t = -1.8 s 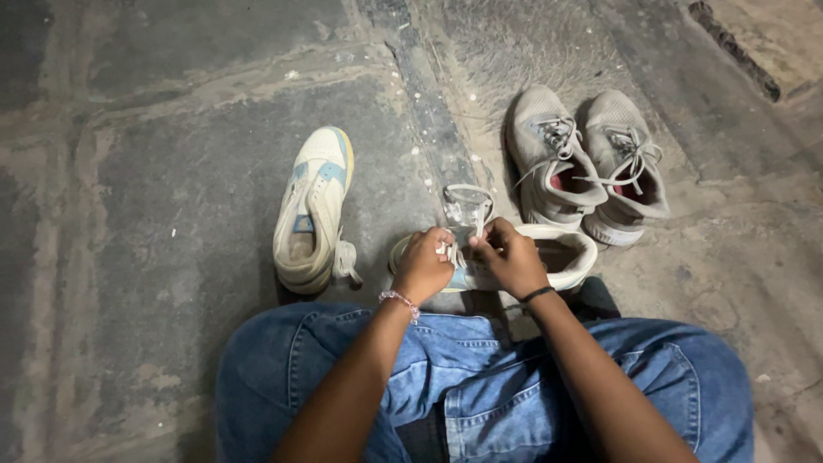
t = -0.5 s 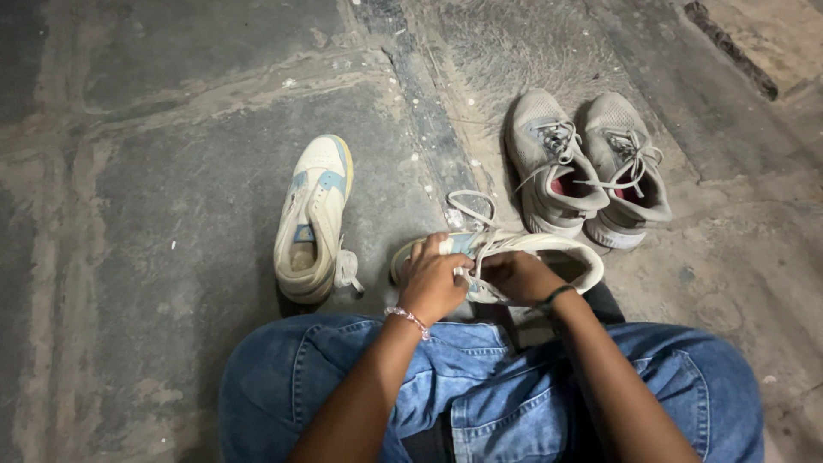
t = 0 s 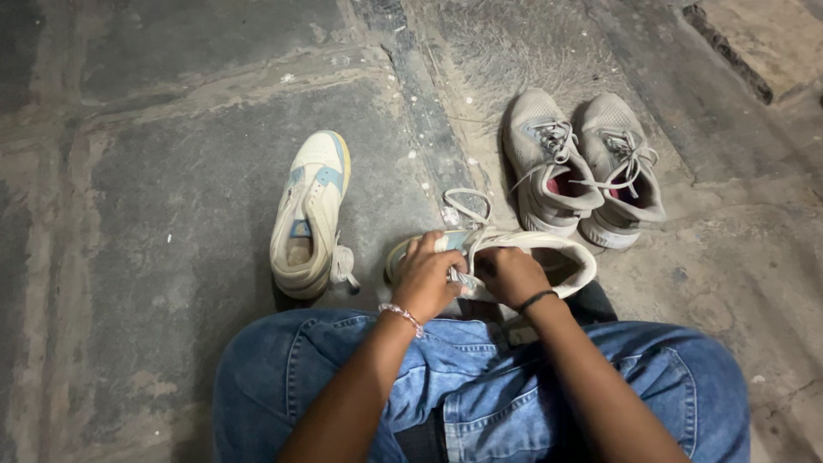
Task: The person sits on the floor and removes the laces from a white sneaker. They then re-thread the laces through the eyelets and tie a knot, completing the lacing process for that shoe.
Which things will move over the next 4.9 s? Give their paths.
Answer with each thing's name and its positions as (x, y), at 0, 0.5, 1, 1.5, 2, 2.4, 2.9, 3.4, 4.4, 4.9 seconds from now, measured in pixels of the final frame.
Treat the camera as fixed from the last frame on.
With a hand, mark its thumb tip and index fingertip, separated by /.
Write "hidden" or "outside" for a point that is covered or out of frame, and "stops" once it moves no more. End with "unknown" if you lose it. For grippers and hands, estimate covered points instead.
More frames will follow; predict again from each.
white shoelace: (469, 239) (467, 240) (470, 238) (473, 238) (477, 230) (453, 229) (453, 240) (458, 241) (484, 242) (462, 244)
left hand: (463, 291)/(462, 271) (464, 293)/(461, 262) (460, 259)/(456, 255) (470, 260)/(461, 256) (453, 227)/(454, 227) (412, 199)/(412, 199) (435, 214)/(445, 212) (454, 225)/(459, 227) (414, 289)/(408, 284) (453, 244)/(474, 222)
right hand: (485, 276)/(475, 261) (480, 263)/(475, 257) (482, 254)/(477, 256) (491, 249)/(487, 250) (519, 232)/(526, 233) (518, 228)/(554, 213) (447, 269)/(453, 270) (470, 243)/(456, 254) (546, 201)/(530, 202) (472, 241)/(464, 247)

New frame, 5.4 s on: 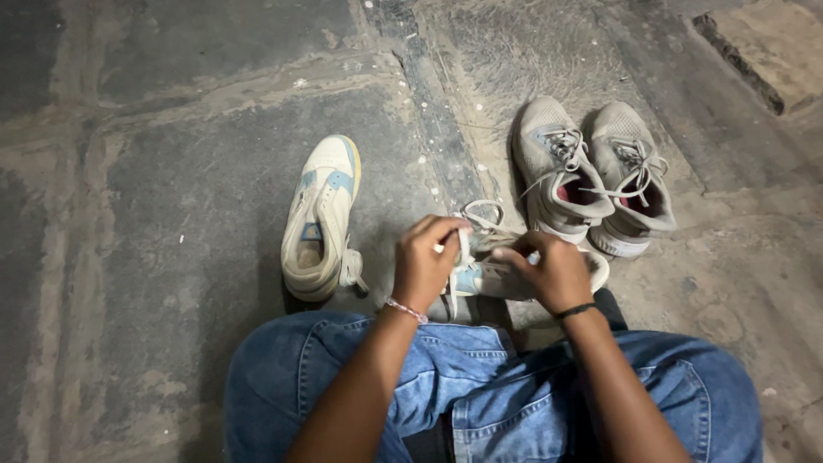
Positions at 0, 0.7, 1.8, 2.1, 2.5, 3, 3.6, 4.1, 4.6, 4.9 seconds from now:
white shoelace: (465, 250) (464, 256) (473, 260) stops
left hand: (456, 234)/(464, 224) (455, 234)/(453, 228) (465, 254)/(473, 247) (469, 255)/(476, 248) (474, 258)/(483, 252) (478, 258)/(481, 248) (468, 266)/(471, 258) (463, 270)/(472, 263) (473, 252)/(473, 264) (473, 247)/(476, 258)
right hand: (498, 255)/(519, 252) (527, 251)/(533, 245) (488, 271)/(490, 274) (487, 271)/(490, 275) (485, 272)/(491, 277) (487, 267)/(491, 271) (491, 266)/(491, 271) (499, 260)/(492, 263) (492, 270)/(498, 275) (502, 262)/(494, 264)

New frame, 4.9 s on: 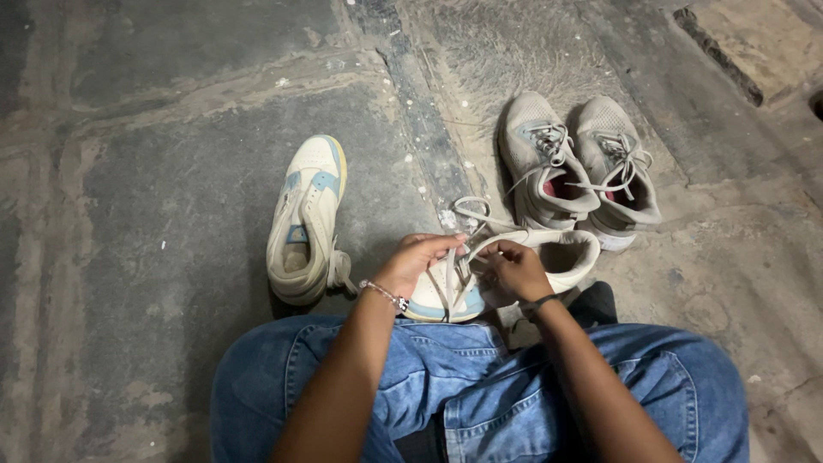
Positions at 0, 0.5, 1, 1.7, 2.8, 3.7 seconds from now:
left hand: (459, 240)/(462, 252) (451, 237)/(459, 242) (451, 235)/(460, 236) (423, 202)/(436, 216) (444, 226)/(451, 232) (444, 227)/(453, 236)
right hand: (489, 255)/(482, 257) (482, 259)/(487, 267) (502, 275)/(481, 261) (492, 251)/(488, 261) (483, 257)/(484, 263) (483, 260)/(483, 257)

